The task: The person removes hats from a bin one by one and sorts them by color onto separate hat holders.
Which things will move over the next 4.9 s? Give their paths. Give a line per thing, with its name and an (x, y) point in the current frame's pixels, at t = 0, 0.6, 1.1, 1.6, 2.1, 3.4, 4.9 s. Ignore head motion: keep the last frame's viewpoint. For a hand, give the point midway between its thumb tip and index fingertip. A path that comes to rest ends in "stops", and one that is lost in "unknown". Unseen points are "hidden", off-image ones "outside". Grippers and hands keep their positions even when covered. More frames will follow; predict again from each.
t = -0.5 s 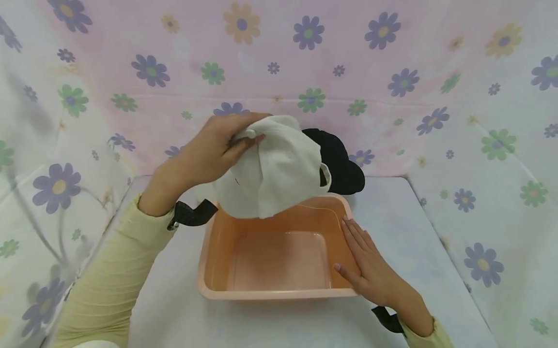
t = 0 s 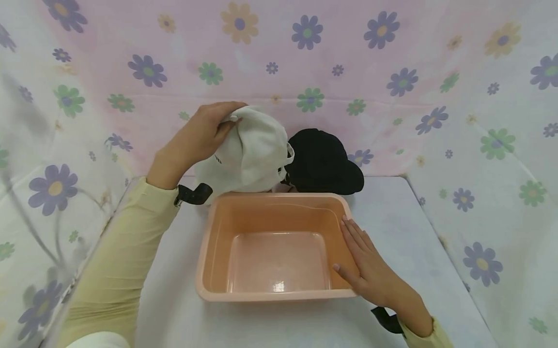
white baseball cap: (248, 152) (244, 160) (244, 163) (242, 163) (240, 164) (240, 164) (234, 151)
left hand: (240, 116) (239, 129) (242, 140) (239, 134) (222, 122) (180, 183) (188, 169)
right hand: (330, 244) (330, 243) (331, 243) (331, 243) (331, 243) (266, 147) (253, 130)

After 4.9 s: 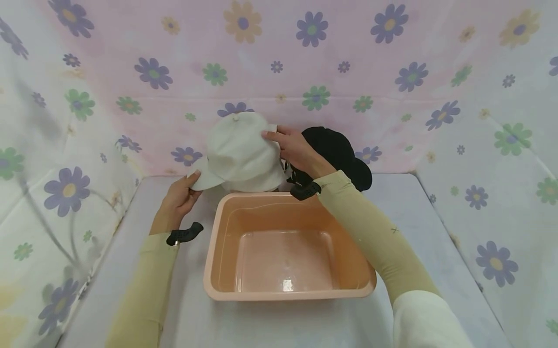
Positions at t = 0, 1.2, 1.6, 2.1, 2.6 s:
white baseball cap: (240, 151) (243, 163) stops
left hand: (195, 170) (204, 180) stops
right hand: (258, 130) (263, 158) stops

